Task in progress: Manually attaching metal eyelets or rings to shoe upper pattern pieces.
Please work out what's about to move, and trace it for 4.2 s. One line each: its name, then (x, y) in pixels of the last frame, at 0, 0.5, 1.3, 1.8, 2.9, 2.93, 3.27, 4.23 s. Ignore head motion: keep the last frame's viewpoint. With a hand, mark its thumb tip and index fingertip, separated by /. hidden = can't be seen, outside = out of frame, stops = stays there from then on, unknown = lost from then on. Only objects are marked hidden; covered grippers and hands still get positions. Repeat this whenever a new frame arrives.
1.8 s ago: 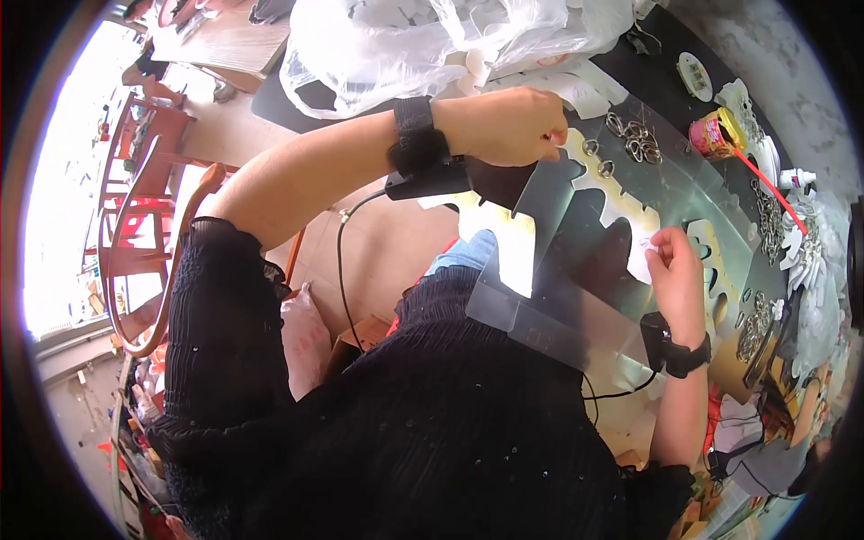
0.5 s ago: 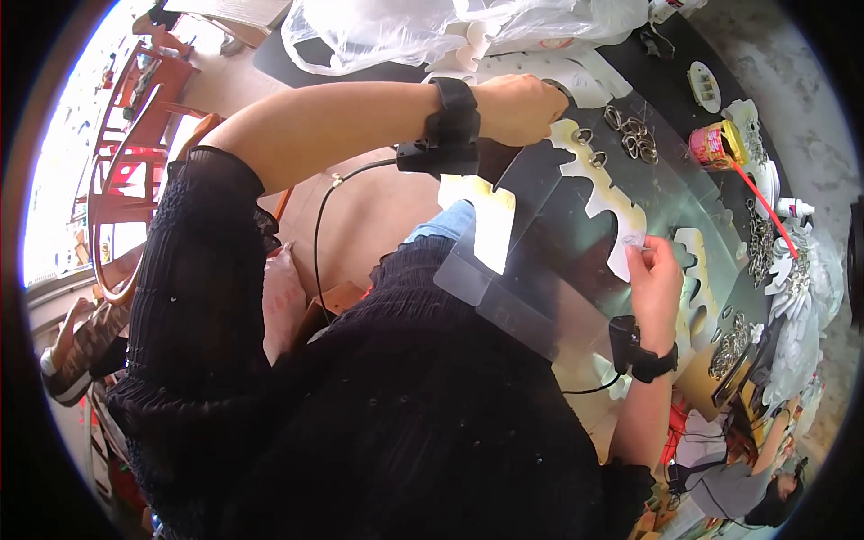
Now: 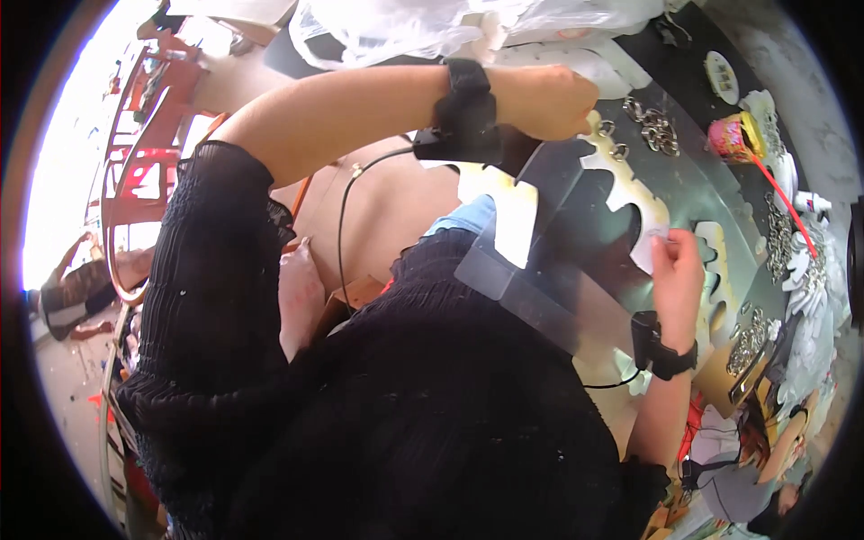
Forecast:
white shoe upper piece: (497, 186) (490, 176) (562, 203) (573, 214) (597, 209) stops
clear plastic sheet: (624, 263) (624, 263) (624, 263) (624, 263) (635, 259) (634, 258) (643, 259) (649, 269)
left hand: (579, 131)/(568, 117) (409, 144)/(400, 124) (476, 135)/(478, 116) (482, 190)/(493, 166) (494, 251)/(496, 248) (494, 251)/(497, 248) (516, 258)/(518, 252) (461, 211)/(478, 219)
right hand: (655, 240)/(667, 236) (553, 248)/(569, 224) (623, 265)/(625, 255) (617, 285)/(630, 276) (681, 382)/(696, 373) (681, 382)/(696, 373) (678, 387)/(690, 379) (655, 419)/(652, 409)

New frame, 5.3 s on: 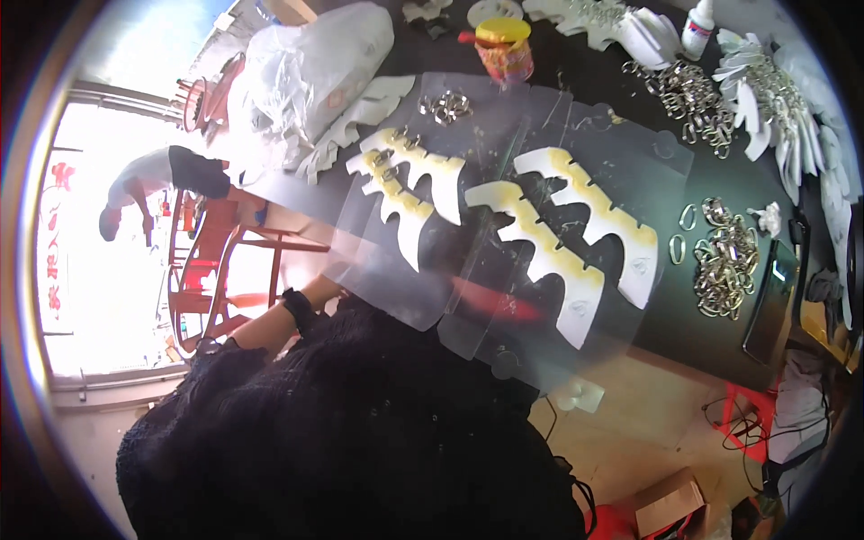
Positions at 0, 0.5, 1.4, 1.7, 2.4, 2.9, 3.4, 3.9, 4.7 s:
oval metal ring: hidden hidden hidden hidden (711, 256) (657, 216) (458, 158) stops
left hand: (362, 289)/(366, 289) (369, 290)/(371, 290) (418, 390)/(440, 358) (414, 352)/(425, 319) (434, 259)/(446, 213) (457, 259)/(462, 216) (460, 276)/(467, 222) (455, 276)/(465, 219) (455, 274)/(474, 208)
right hand: (582, 353)/(572, 353) (603, 370)/(595, 370) (706, 299)/(714, 286) (705, 265)/(714, 253) (715, 262)/(723, 260) (702, 225)/(691, 222) (483, 146)/(488, 145) stops

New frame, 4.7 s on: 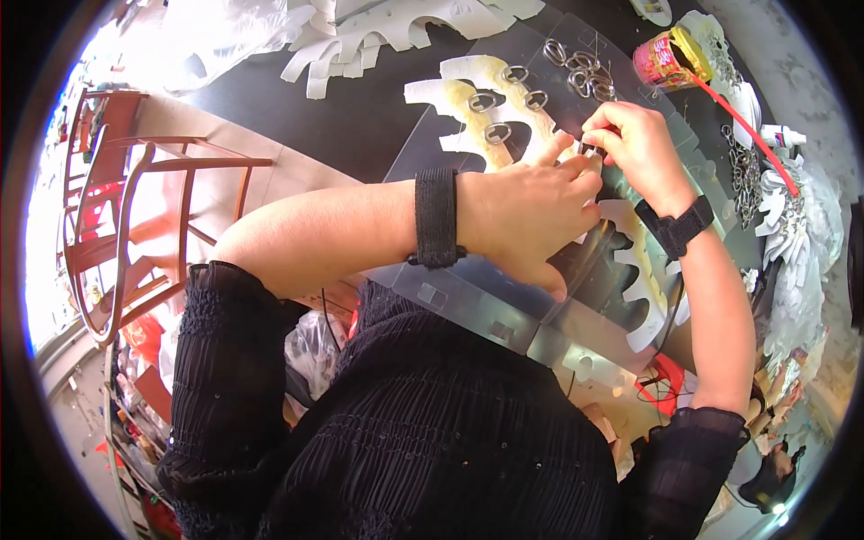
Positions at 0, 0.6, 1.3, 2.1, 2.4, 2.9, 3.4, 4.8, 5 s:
oval metal ring: hidden hidden hidden (716, 265) (700, 244) (563, 125) stops
left hand: (549, 283)/(583, 211) (551, 276)/(593, 206) (557, 252)/(611, 188) (564, 242)/(593, 179) (529, 254)/(549, 199) (533, 246)/(553, 192) (532, 248)/(557, 190) (560, 240)/(556, 148) (564, 213)/(579, 125)
right hand: (590, 132)/(595, 134) (591, 133)/(609, 137) (724, 293)/(730, 283) (712, 267)/(721, 256) (706, 238)/(705, 231) (573, 112)/(567, 110) (566, 112)/(564, 110) (565, 110)/(583, 105) (630, 150)/(645, 150)

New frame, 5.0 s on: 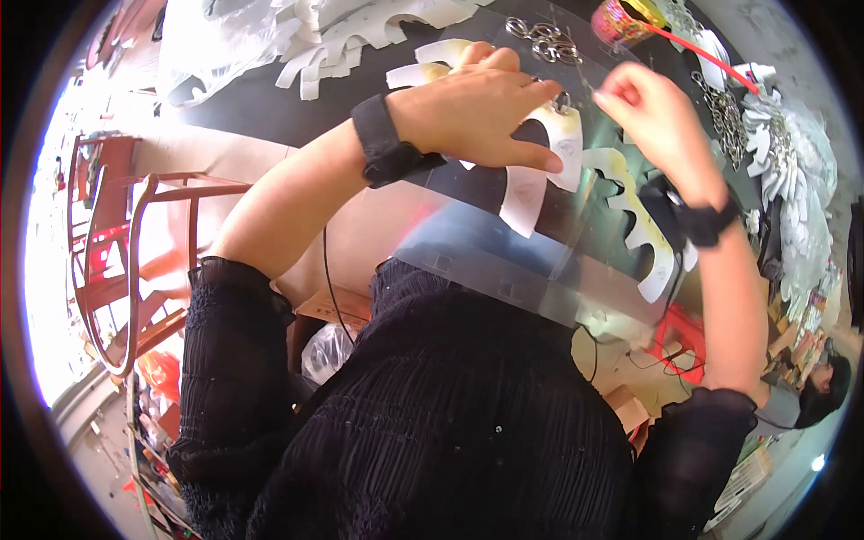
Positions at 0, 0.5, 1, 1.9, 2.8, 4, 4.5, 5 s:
oval metal ring: hidden hidden (724, 208) (555, 185) (486, 138) (482, 138) stops
left hand: (546, 165)/(545, 87) (491, 135)/(509, 82) (463, 260)/(478, 207) (464, 228)/(470, 178) (462, 236)/(475, 186) (462, 247)/(477, 176) (441, 240)/(472, 165) (445, 246)/(468, 171)
right hand: (597, 100)/(612, 99) (724, 239)/(729, 233) (726, 213)/(729, 209) (569, 161)/(559, 156) (495, 127)/(500, 125) (495, 126)/(506, 125) (533, 116)/(539, 99) (720, 210)/(725, 201)

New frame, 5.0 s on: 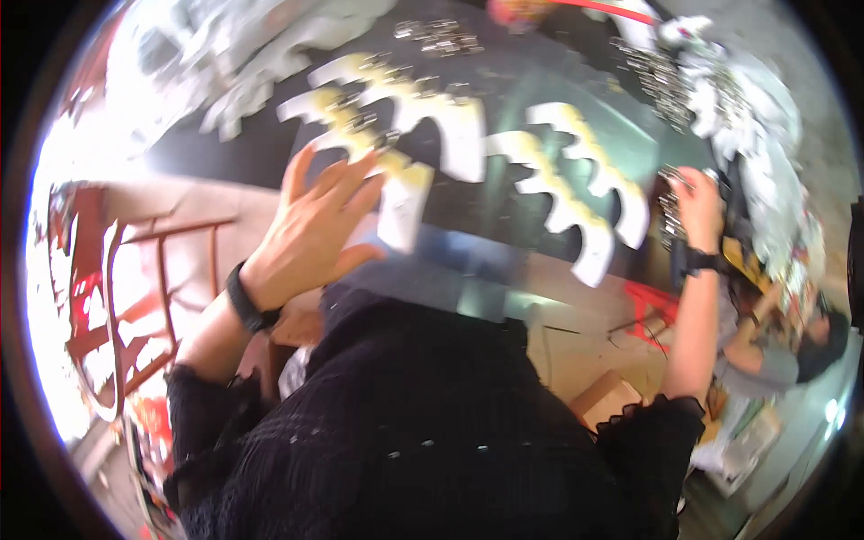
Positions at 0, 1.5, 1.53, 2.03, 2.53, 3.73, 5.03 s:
oval metal ring: hidden (415, 161) (415, 161) (414, 160) (414, 159) (399, 168) (399, 168)
oval metal ring: hidden hidden hidden hidden hidden (670, 172) (520, 74)
left hand: (369, 255)/(378, 179) (418, 281)/(425, 205) (418, 281)/(425, 202) (420, 280)/(426, 194) (425, 275)/(430, 184) (417, 211)/(410, 151) (442, 222)/(456, 193)
right hand: (674, 179)/(679, 169) (432, 144)/(435, 139) (431, 144)/(435, 139) (432, 143)/(434, 141) (436, 143)/(436, 137) (673, 177)/(678, 169) (519, 89)/(509, 77)

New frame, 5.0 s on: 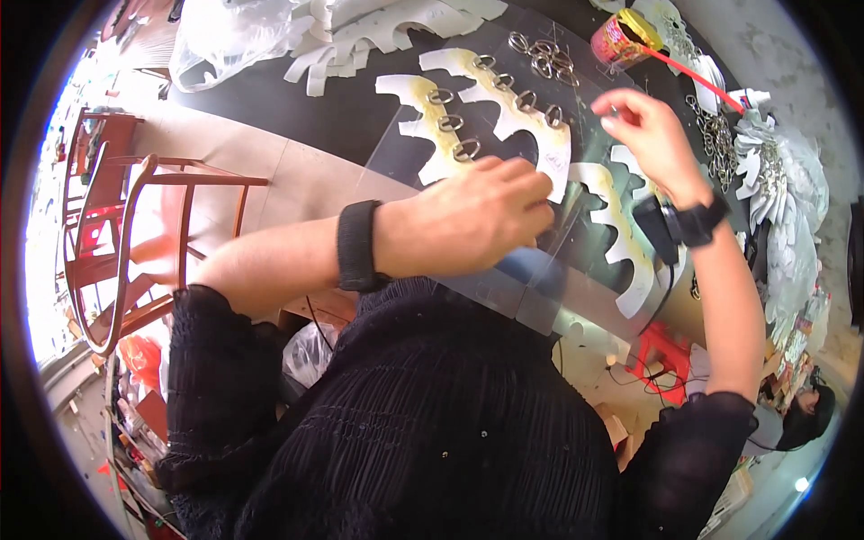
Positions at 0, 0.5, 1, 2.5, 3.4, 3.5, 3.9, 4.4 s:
oval metal ring: (610, 113) (629, 187) (614, 184) stops
left hand: (519, 235)/(540, 212) (554, 268)/(588, 227) (552, 269)/(592, 227) (568, 272)/(605, 212) (556, 290)/(597, 233) (553, 290)/(593, 235) (546, 291)/(580, 240) (539, 296)/(572, 247)
right hand: (604, 126)/(598, 112) (626, 184)/(620, 174) (613, 183)/(613, 178) (622, 185)/(617, 176) (627, 191)/(619, 174) (627, 195)/(621, 177) (608, 141)/(611, 126) (575, 89)/(590, 89)

